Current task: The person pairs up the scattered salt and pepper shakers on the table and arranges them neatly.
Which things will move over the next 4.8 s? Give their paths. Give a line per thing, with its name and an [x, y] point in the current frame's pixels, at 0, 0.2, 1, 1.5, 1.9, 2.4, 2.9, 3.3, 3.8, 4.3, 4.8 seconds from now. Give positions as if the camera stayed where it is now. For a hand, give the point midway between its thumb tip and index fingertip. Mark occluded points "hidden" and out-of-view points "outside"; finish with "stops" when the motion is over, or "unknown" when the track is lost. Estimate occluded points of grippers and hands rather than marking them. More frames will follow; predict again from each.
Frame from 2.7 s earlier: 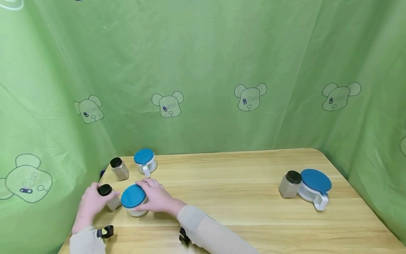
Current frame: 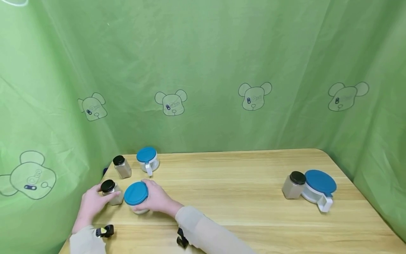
black-lidded glass shaker: [112, 193] [113, 192] [114, 188] [116, 187] [120, 185] [124, 183] [130, 182] [135, 182] [143, 182] [151, 183] [157, 184]
white seasoning pot with blue lid: [138, 198] [138, 198] [143, 194] [151, 192] [160, 189] [168, 186] [176, 184] [183, 182] [190, 181] [199, 179] [206, 179]
left hand: [125, 187] [124, 187] [124, 184] [127, 181] [130, 180] [135, 178] [143, 178] [149, 178] [157, 178] [165, 180] [170, 180]
right hand: [148, 192] [148, 192] [154, 188] [162, 185] [170, 183] [179, 180] [186, 179] [193, 177] [201, 176] [209, 174] [216, 173]

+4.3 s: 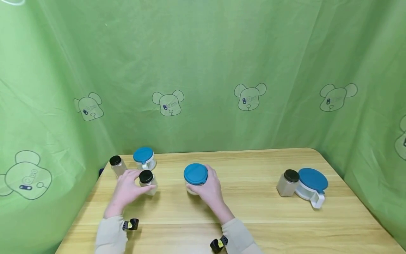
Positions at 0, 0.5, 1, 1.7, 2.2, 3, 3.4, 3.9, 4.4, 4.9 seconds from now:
black-lidded glass shaker: [148, 183] [154, 184] [161, 184] [173, 179] [180, 175] [191, 173] [196, 172] [203, 172] [210, 172] [217, 174]
white seasoning pot with blue lid: [196, 179] [203, 178] [208, 178] [217, 177] [224, 177] [236, 179] [241, 179] [246, 181] stops
left hand: [162, 179] [167, 179] [174, 180] [186, 177] [194, 173] [205, 172] [210, 171] [217, 171] [224, 171] [230, 172]
right hand: [206, 173] [213, 172] [218, 172] [227, 172] [235, 173] [246, 174] [251, 175] [256, 176] [259, 177] [259, 178]

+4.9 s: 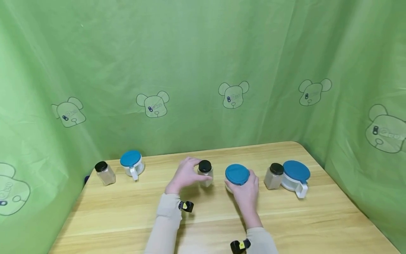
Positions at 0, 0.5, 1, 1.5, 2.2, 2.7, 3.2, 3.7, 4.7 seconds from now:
black-lidded glass shaker: [206, 173] [211, 176] [215, 179] [215, 179] [218, 182] stops
left hand: [219, 170] [224, 172] [228, 176] [228, 176] [232, 180] [232, 180] [230, 178] stops

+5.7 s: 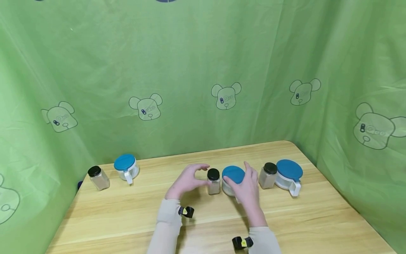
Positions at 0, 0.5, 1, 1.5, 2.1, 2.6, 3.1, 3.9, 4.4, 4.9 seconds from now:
left hand: [220, 173] [215, 168] [205, 170] [192, 174] [182, 177] [170, 176] [158, 174] [137, 172] [123, 173] [114, 175]
right hand: [245, 168] [249, 162] [243, 160] [229, 162] [206, 169] [200, 176] [197, 184] [190, 194] [181, 196] [165, 192]

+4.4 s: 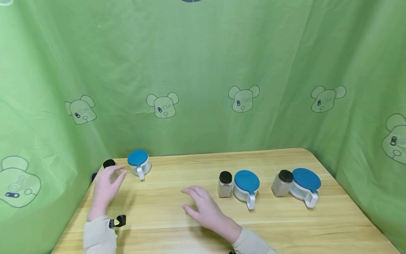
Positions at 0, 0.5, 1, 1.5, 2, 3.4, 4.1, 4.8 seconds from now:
left hand: [137, 169] [128, 170] [121, 169] [119, 165] [120, 164] [125, 166] stops
right hand: [192, 197] [177, 191] [166, 183] [163, 176] [161, 172] [156, 164] [152, 160] [151, 157]

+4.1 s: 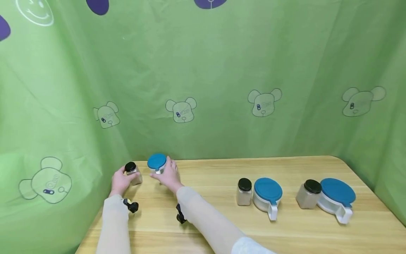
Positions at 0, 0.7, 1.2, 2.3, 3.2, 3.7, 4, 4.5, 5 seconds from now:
white seasoning pot with blue lid: [158, 165] [158, 166] [158, 166] [160, 166] [158, 166] [160, 168] [162, 169] [163, 170] [164, 171]

